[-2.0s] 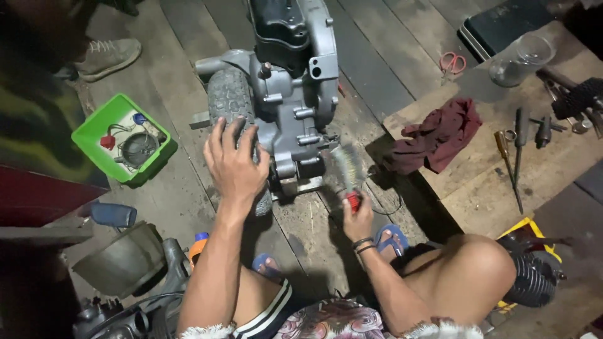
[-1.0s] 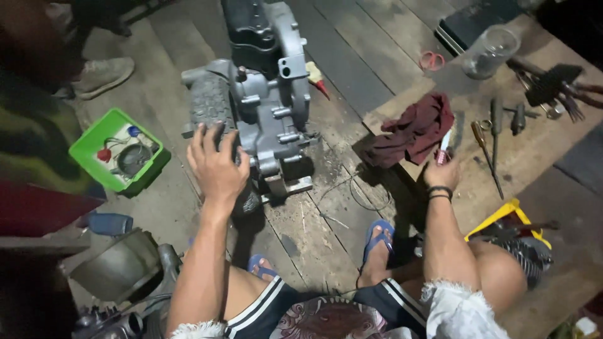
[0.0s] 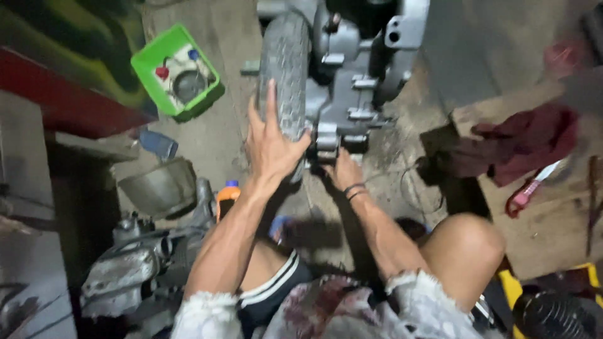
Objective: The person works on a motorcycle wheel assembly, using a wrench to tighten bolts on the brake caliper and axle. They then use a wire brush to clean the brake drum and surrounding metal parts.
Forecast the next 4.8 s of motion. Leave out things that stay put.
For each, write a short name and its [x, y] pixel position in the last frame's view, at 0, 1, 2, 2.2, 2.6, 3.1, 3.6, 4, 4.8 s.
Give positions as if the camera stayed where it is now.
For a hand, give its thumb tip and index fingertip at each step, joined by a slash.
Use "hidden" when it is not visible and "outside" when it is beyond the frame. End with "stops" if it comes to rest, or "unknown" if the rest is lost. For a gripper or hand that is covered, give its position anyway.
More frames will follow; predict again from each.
scooter engine and wheel assembly: [334, 66] [296, 68] [308, 71] [310, 82] [312, 85] [317, 80] [322, 82] [322, 82] [317, 80]
small silver wrench: [375, 210] [375, 210] [375, 210] [375, 210] [375, 210] hidden hidden hidden [359, 202]
short metal support bar: [341, 159] [299, 170] stops
left hand: [308, 133]/[267, 79] [245, 90]/[219, 25] [256, 78]/[214, 38] [262, 74]/[225, 34] [270, 73]/[234, 27] [239, 131]/[206, 113] [243, 130]/[218, 117] [235, 112]/[226, 111] [242, 105]/[197, 88]
right hand: [325, 168]/[339, 148] [348, 131]/[353, 138] [396, 68]/[394, 70] [409, 87]/[402, 89] [394, 122]/[407, 100] [359, 176]/[364, 170] [347, 178]/[346, 163] [375, 201]/[378, 200] [361, 207]/[365, 206]

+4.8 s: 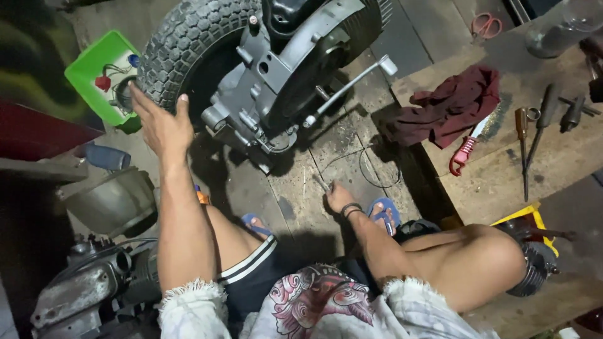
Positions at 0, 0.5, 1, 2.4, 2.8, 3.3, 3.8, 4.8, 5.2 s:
wire brush with red handle: [473, 137] [473, 137] [473, 137] [473, 137] [473, 137] [473, 137] [473, 137] [473, 137] [501, 124]
scooter engine and wheel assembly: [262, 68] [260, 62] [266, 62] [268, 64] [266, 63] [266, 56] [266, 53] [253, 58] [256, 59]
small silver wrench: [322, 184] [315, 138] [322, 133] [298, 118] [337, 58] [367, 24] [355, 39] [454, 106] [454, 106]
left hand: [184, 98]/[130, 84] [192, 96]/[138, 80] [195, 99]/[140, 79] [196, 88]/[143, 67] [291, 91]/[269, 54] [286, 87]/[265, 50] stops
right hand: [326, 190]/[331, 188] [324, 141]/[329, 141] [330, 139]/[332, 140] [313, 130]/[318, 124] [348, 61]/[349, 55] [378, 32]/[381, 31] [363, 50]/[366, 50] [468, 140]/[490, 141] [477, 137]/[499, 143]

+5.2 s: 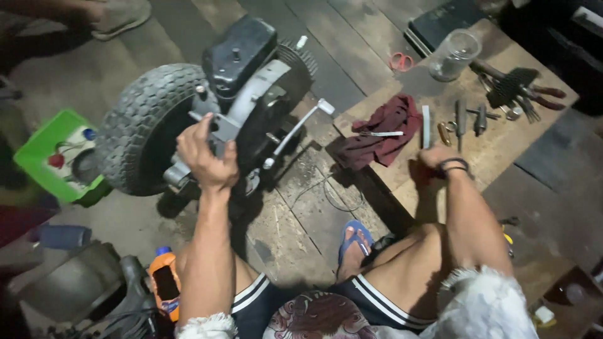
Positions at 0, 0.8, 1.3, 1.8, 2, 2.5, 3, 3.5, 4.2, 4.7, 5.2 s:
wire brush with red handle: [427, 141] [350, 59] [282, 61] [324, 36] [271, 73] [294, 55] [321, 39] [329, 37] [285, 58] [325, 50] [341, 45]
left hand: [234, 145]/[209, 116] [240, 145]/[211, 121] stops
right hand: [411, 155]/[431, 157] [357, 53]/[367, 67] [293, 41]/[310, 55] [340, 19]/[352, 31] [283, 51]/[297, 61] [306, 40]/[315, 51] [334, 19]/[347, 28] [343, 14]/[352, 25] [296, 41]/[307, 52] [340, 35]/[351, 48] [350, 30]/[362, 43]

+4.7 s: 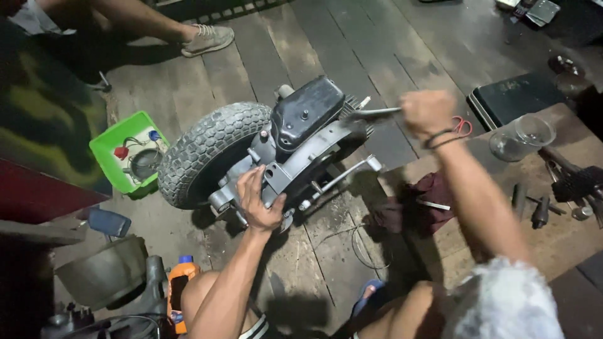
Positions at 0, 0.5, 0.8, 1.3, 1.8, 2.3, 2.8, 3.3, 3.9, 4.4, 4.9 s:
wire brush with red handle: [386, 113] [403, 112] [375, 120] [394, 121] [409, 117] [374, 118] [345, 129] [379, 109] [367, 120] [328, 149] [367, 117]
right hand: [404, 101]/[412, 114] [416, 99]/[426, 112] [382, 113]/[385, 124] [406, 109]/[417, 122] [430, 106]/[438, 122] [394, 96]/[399, 119] [361, 104]/[366, 112] [395, 91]/[403, 111] [383, 97]/[396, 115] [348, 116]/[361, 130] [382, 97]/[396, 115]

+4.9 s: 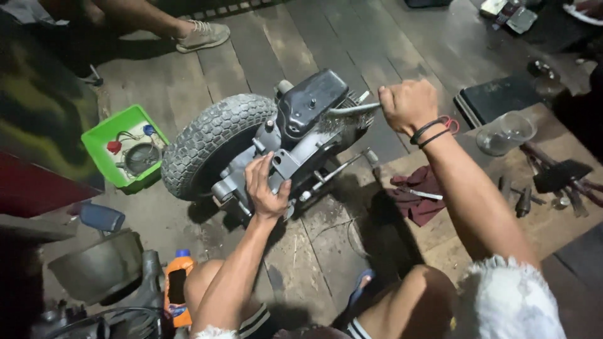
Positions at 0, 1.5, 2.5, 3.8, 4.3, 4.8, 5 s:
wire brush with red handle: [367, 108] [352, 115] [334, 117] [354, 115] [307, 134] [381, 169] [342, 177]
scooter engine and wheel assembly: [269, 143] [271, 140] [271, 141] [270, 149] [263, 156] [268, 151] [268, 147]
left hand: [291, 183]/[272, 154] [291, 183]/[272, 155] [291, 184]/[271, 155] [272, 190]/[253, 158] [281, 161]/[274, 149] [255, 159]/[251, 145] [248, 167]/[248, 157]
right hand: [382, 89]/[395, 107] [368, 97]/[372, 110] [354, 91]/[360, 106] [364, 90]/[397, 99] [318, 89]/[355, 86] [427, 201]/[411, 176] [385, 211]/[368, 187]

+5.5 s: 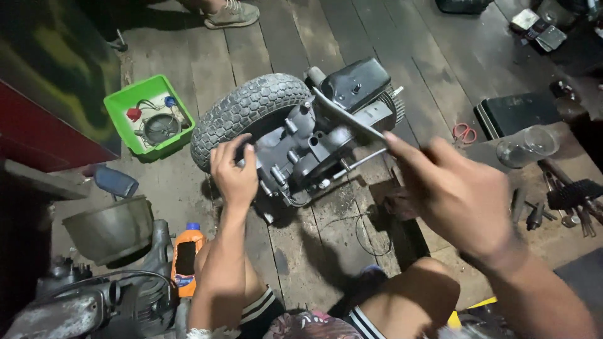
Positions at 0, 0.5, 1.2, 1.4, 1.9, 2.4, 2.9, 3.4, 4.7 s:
wire brush with red handle: [366, 130] [344, 114] [379, 145] [345, 139] [371, 148] [376, 156] [381, 125] [336, 100] [344, 154]
left hand: [248, 146]/[247, 136] [234, 141]/[217, 128] [244, 144]/[209, 125] [245, 143]/[209, 123] [245, 147]/[212, 125] [242, 147]/[212, 123] [243, 149]/[211, 126] [246, 148]/[213, 124] [245, 148]/[216, 123]
right hand: [404, 161]/[392, 132] [390, 138]/[366, 119] [424, 194]/[406, 168] [376, 175]/[364, 153] [402, 188]/[392, 164] [406, 196]/[408, 171] [425, 166]/[414, 143] [368, 131]/[359, 109] [366, 160]/[387, 161]

